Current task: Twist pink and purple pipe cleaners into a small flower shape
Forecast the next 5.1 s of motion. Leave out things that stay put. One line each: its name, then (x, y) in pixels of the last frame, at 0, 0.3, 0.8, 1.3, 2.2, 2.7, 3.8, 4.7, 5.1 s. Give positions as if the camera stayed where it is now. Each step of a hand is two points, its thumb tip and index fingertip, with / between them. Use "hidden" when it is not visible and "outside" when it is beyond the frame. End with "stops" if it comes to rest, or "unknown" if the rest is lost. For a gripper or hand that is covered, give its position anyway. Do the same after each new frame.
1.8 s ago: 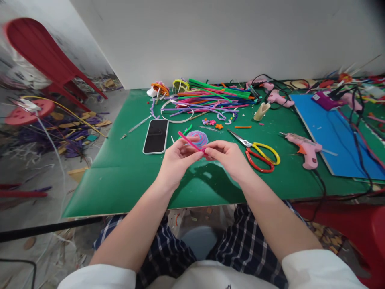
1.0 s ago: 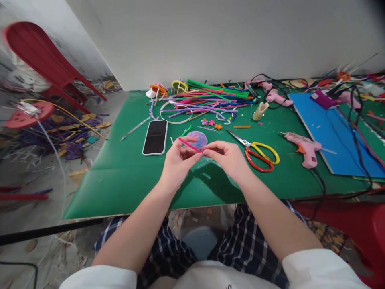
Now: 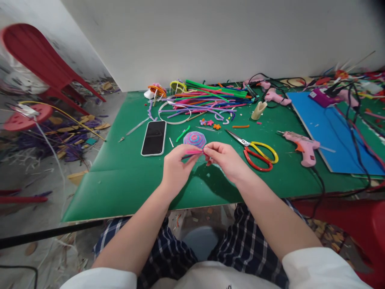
twisted pink and purple pipe cleaners: (199, 152) (204, 157) (204, 159) (199, 149) (201, 154) stops
left hand: (201, 155)/(203, 151) (200, 156)/(207, 155) (204, 158)/(199, 148) (199, 150)/(198, 141) (202, 154)/(201, 151) (202, 154)/(201, 154) (201, 156)/(198, 152) stops

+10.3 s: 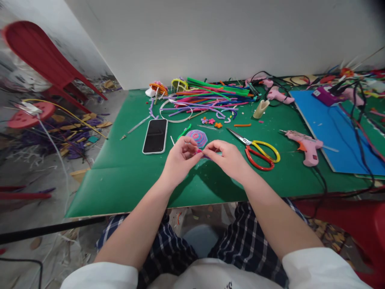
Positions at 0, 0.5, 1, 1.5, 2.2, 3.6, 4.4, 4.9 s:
left hand: (204, 155)/(197, 145) (203, 154)/(196, 142) (203, 154)/(197, 143) (202, 155)/(197, 146) (205, 154)/(200, 149) (201, 147)/(201, 149) (201, 148)/(200, 150) (203, 152)/(199, 142)

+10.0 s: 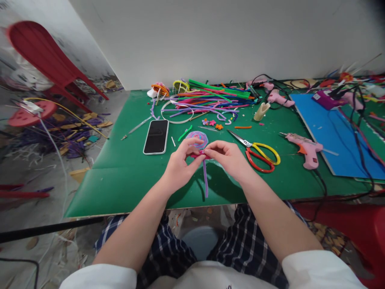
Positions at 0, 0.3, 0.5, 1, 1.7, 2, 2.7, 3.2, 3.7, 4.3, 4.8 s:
twisted pink and purple pipe cleaners: (203, 157) (202, 154) (202, 153) (203, 151) (203, 151) (203, 150) (204, 149) (207, 146) stops
left hand: (204, 157)/(202, 143) (204, 156)/(201, 142) (203, 155)/(199, 140) (202, 152)/(198, 138) (204, 154)/(199, 139) (204, 155)/(200, 138) (200, 157)/(203, 137) (204, 156)/(204, 139) (201, 153)/(204, 148) (204, 155)/(206, 151) (204, 155)/(199, 147)

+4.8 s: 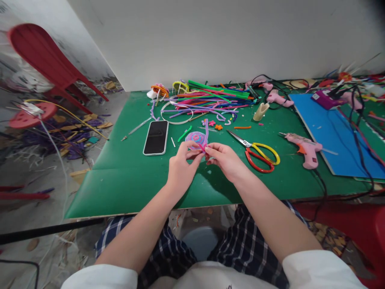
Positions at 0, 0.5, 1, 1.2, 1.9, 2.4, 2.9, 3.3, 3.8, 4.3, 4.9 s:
twisted pink and purple pipe cleaners: (205, 146) (204, 144) (204, 144) (202, 145) (202, 144) (202, 148) (202, 151) stops
left hand: (203, 155)/(198, 147) (203, 153)/(201, 152) (202, 152)/(202, 149) (202, 152)/(201, 149) (199, 147)/(197, 145) (203, 150)/(203, 149) (202, 151)/(201, 151) (206, 154)/(205, 154) (205, 155)/(207, 156) (205, 154)/(207, 154) (205, 154)/(204, 153)

